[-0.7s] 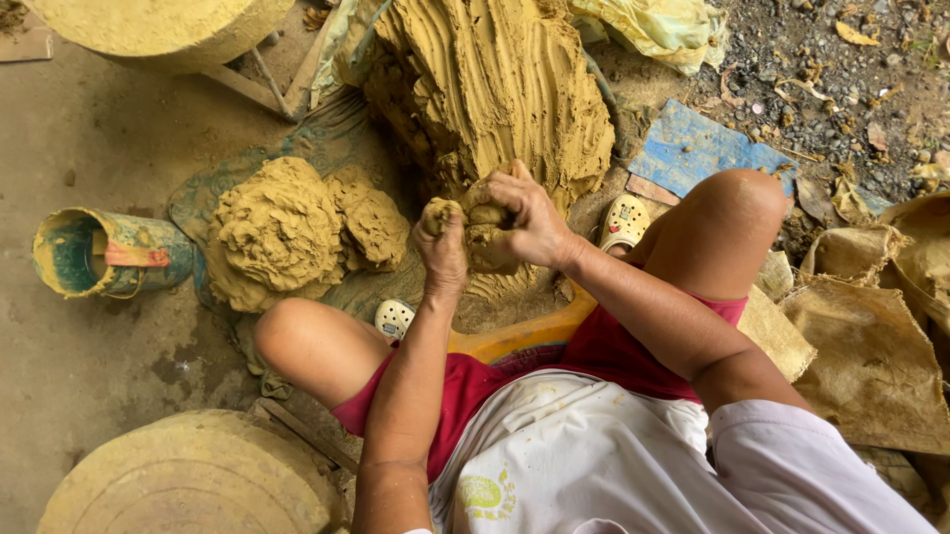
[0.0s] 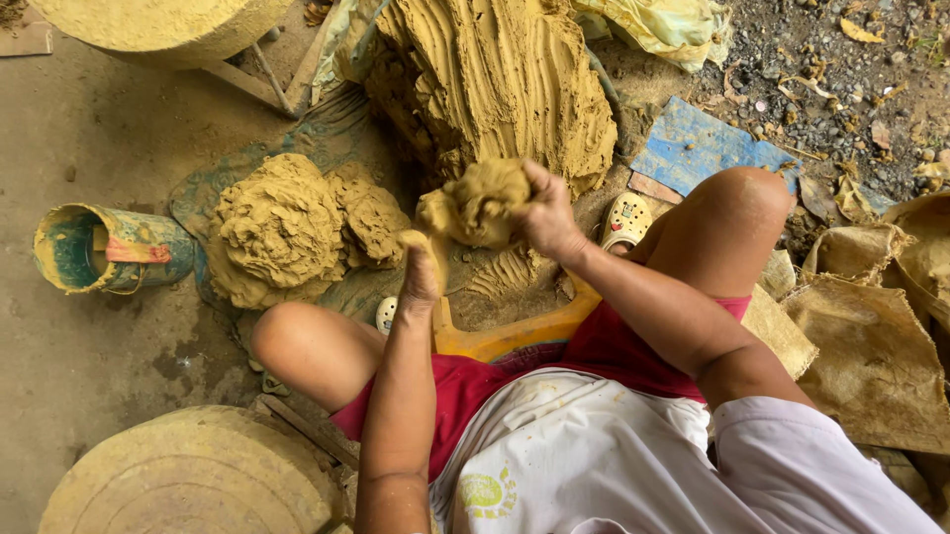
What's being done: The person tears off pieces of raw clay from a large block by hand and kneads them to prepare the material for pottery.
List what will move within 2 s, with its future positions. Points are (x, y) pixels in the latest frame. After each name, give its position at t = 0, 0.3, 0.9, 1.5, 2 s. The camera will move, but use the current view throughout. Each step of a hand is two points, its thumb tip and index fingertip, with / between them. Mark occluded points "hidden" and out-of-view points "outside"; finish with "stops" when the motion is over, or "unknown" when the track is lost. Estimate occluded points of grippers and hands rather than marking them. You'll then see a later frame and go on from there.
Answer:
kneaded lump of yellow clay: (481, 203) (473, 223) (462, 220) (479, 221) (495, 207)
left hand: (405, 231)/(448, 182) (474, 227)/(467, 197) (408, 207)/(430, 224) (442, 214)/(457, 196) (435, 227)/(393, 163)
right hand: (503, 210)/(491, 179) (491, 230)/(478, 214) (478, 254)/(480, 174) (493, 217)/(491, 210) (505, 193)/(507, 175)

